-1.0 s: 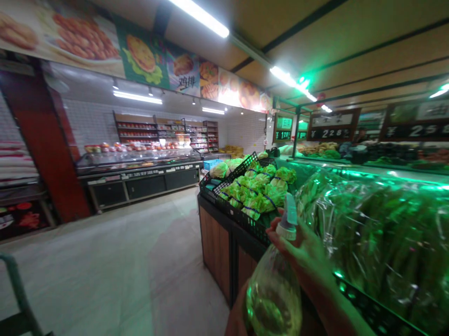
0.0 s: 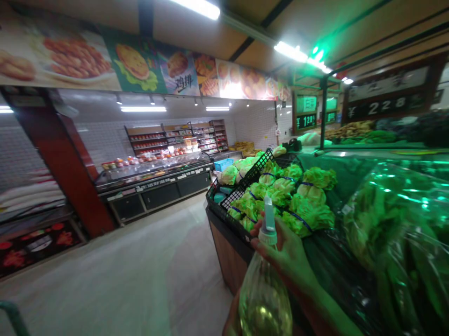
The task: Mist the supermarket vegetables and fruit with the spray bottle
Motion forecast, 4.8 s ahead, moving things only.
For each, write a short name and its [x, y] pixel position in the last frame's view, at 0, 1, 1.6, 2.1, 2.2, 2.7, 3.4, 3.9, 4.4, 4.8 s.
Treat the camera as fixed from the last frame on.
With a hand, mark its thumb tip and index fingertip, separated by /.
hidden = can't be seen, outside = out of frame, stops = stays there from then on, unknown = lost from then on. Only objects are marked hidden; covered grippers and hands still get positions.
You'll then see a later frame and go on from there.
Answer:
clear spray bottle with yellowish liquid: [265, 284] [230, 247] [188, 239] [178, 228] [177, 226] [187, 199] [181, 186] [175, 181] [186, 177] [195, 174]
left hand: [241, 289]/[262, 295] [201, 277]/[231, 245] [166, 269]/[194, 239] [166, 256]/[187, 233] [167, 252]/[185, 232] [179, 214]/[189, 206] [173, 196]/[185, 194] [169, 189]/[180, 189] [180, 185]/[191, 185] [188, 179]/[201, 179]
right hand: [252, 237]/[257, 222] [239, 214]/[264, 209] [193, 210]/[212, 203] [173, 204]/[182, 199] [172, 202]/[182, 196] [186, 183]/[191, 181] [181, 173]/[186, 172] [175, 169]/[180, 168] [186, 166]/[190, 165] [198, 164]/[203, 163]

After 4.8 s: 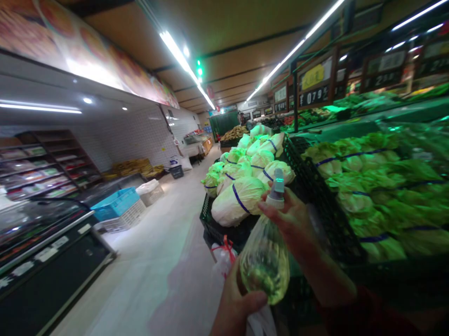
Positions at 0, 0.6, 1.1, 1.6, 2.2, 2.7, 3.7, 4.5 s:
clear spray bottle with yellowish liquid: [267, 245] [217, 235] [163, 237] [147, 243] [153, 230] [174, 203] [167, 193] [187, 188]
left hand: [266, 298]/[259, 249] [204, 269]/[221, 239] [155, 277]/[177, 245] [136, 281]/[164, 248] [144, 261]/[167, 231] [164, 221]/[183, 208] [160, 204]/[182, 196] [189, 194]/[201, 195]
right hand: [259, 201]/[263, 190] [214, 197]/[225, 188] [152, 206]/[165, 197] [139, 211]/[155, 202] [147, 204]/[162, 195] [170, 184]/[181, 180] [163, 175]/[174, 174] [180, 169]/[189, 169]

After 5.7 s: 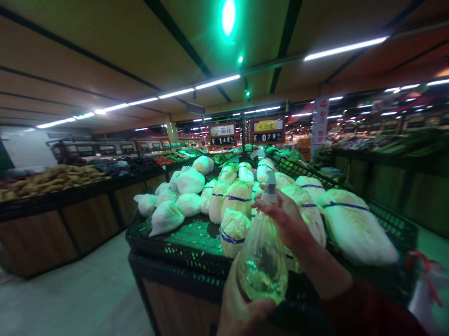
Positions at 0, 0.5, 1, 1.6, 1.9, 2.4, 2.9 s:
clear spray bottle with yellowish liquid: [264, 246] [214, 253] [207, 268] [273, 314] outside outside outside
left hand: [271, 303]/[253, 249] [222, 301]/[214, 261] [211, 323]/[209, 271] outside/[259, 300] outside unknown
right hand: [254, 199]/[258, 194] [195, 210]/[203, 199] [187, 221]/[197, 208] [258, 239]/[267, 223] [331, 271]/[330, 244] outside/[407, 294] outside/[326, 291]

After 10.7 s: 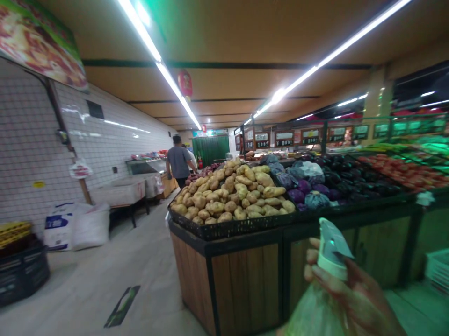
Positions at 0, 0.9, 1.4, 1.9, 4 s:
clear spray bottle with yellowish liquid: [321, 303] [248, 206] [250, 194] [253, 193] [244, 198]
right hand: [310, 260]/[312, 241] [241, 184]/[243, 180] [244, 173]/[244, 176] [245, 174]/[245, 176] [234, 177]/[232, 176]

